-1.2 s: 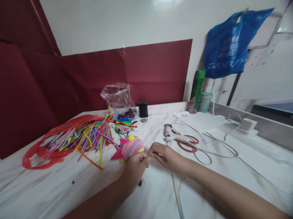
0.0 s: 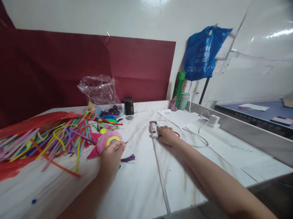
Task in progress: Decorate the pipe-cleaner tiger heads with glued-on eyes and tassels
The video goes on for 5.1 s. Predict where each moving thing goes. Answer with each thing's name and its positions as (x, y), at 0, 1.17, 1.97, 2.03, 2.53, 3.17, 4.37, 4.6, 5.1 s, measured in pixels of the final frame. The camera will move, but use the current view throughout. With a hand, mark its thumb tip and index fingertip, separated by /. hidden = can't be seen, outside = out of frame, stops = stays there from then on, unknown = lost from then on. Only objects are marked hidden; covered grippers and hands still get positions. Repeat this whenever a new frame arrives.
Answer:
white hot glue gun: (155, 131) (140, 146) (141, 146) (141, 146) (141, 146) (141, 146) (149, 133) (149, 132) (149, 138)
left hand: (125, 145)/(124, 146) (116, 141)/(117, 143) (117, 141)/(118, 142) (117, 141)/(118, 142) (117, 141)/(118, 143) (117, 141)/(118, 143) (117, 141)/(117, 143) (119, 141)/(118, 143) (123, 142)/(119, 145)
right hand: (161, 136)/(158, 134) (144, 153)/(142, 156) unknown

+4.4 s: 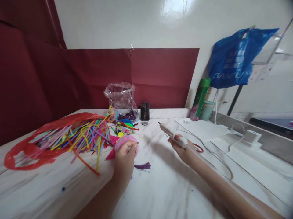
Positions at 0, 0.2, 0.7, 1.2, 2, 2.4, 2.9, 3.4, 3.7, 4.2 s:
dark purple tassel: hidden hidden hidden (139, 172) (141, 175) (141, 178) (142, 176) (145, 176) (145, 175) (151, 170)
left hand: (137, 145)/(136, 147) (138, 145)/(137, 147) (143, 147)/(138, 149) (147, 151)/(145, 153) (149, 152)/(144, 155) (151, 154)/(147, 158) (147, 152)/(142, 153) (149, 153)/(145, 158) (150, 154)/(147, 162) (148, 153)/(146, 151)

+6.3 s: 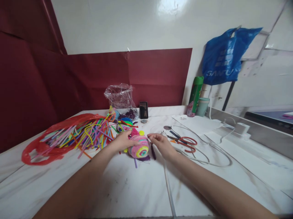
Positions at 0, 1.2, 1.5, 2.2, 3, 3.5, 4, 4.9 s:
left hand: (140, 143)/(135, 138) (146, 137)/(141, 134) (146, 136)/(141, 135) (147, 135)/(142, 135) (145, 135)/(143, 136) (147, 135)/(144, 136) (147, 135)/(144, 137) (146, 133)/(144, 134)
right hand: (148, 137)/(151, 142) (149, 137)/(149, 139) (149, 137)/(149, 139) (151, 137)/(149, 137) (149, 137)/(148, 139) (150, 137)/(149, 139) (149, 137)/(148, 137) (153, 134)/(153, 136)

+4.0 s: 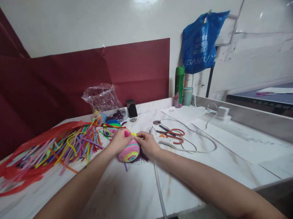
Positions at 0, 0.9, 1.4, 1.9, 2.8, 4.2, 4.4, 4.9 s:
dark purple tassel: (143, 155) (143, 154) (142, 150) (125, 166) (132, 163) stops
white hot glue gun: (155, 135) (155, 135) (155, 135) (155, 135) (150, 133) (148, 140) stops
pink striped pipe-cleaner tiger head: (129, 149) (129, 148) (129, 148) (129, 148) (125, 144) stops
left hand: (133, 136)/(130, 139) (131, 135)/(130, 136) (135, 141)/(134, 138) (129, 145)/(131, 148) (127, 147)/(131, 148) stops
right hand: (135, 138)/(135, 138) (138, 135)/(139, 137) (136, 137)/(137, 139) (152, 124)/(149, 126) (152, 139)/(153, 140) (152, 144)/(153, 149) stops

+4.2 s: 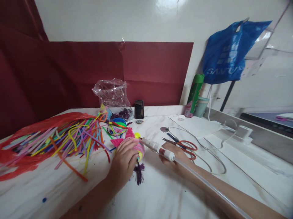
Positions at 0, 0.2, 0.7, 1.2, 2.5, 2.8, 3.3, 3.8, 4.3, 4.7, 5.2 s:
dark purple tassel: (139, 174) (139, 174) (139, 174) (139, 174) (139, 175) (135, 169) (141, 169) (139, 168) (141, 164) (143, 161) (144, 158)
white hot glue gun: (159, 149) (159, 149) (159, 149) (158, 149) (166, 140) (166, 144) stops
left hand: (135, 154)/(140, 154) (135, 154)/(140, 155) (135, 154)/(140, 155) (136, 154)/(140, 155) (135, 153)/(139, 155) (132, 150)/(135, 151) (132, 152)/(132, 151) (130, 151)/(129, 159) (128, 135)/(123, 127) (135, 139)/(131, 130) (135, 140)/(131, 135)
right hand: (164, 155)/(165, 161) (164, 155)/(165, 160) (163, 155)/(165, 162) (163, 155)/(164, 160) (174, 145)/(173, 147) (170, 145)/(167, 143) (129, 155)/(131, 153) (135, 154)/(136, 157) (141, 139)/(141, 141) (140, 141)/(139, 142) (142, 142)/(140, 143)

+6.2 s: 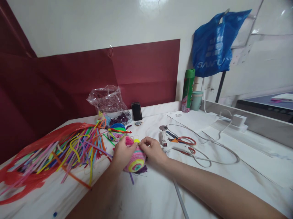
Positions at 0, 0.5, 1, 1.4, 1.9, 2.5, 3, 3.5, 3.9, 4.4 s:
right hand: (141, 144)/(141, 147) (141, 146)/(141, 147) (147, 141)/(144, 141) (149, 137)/(146, 137) (137, 150)/(137, 144) (142, 147)/(142, 149) (143, 148)/(142, 149) (144, 146)/(142, 146) (144, 148)/(142, 149) (146, 153)/(146, 151)

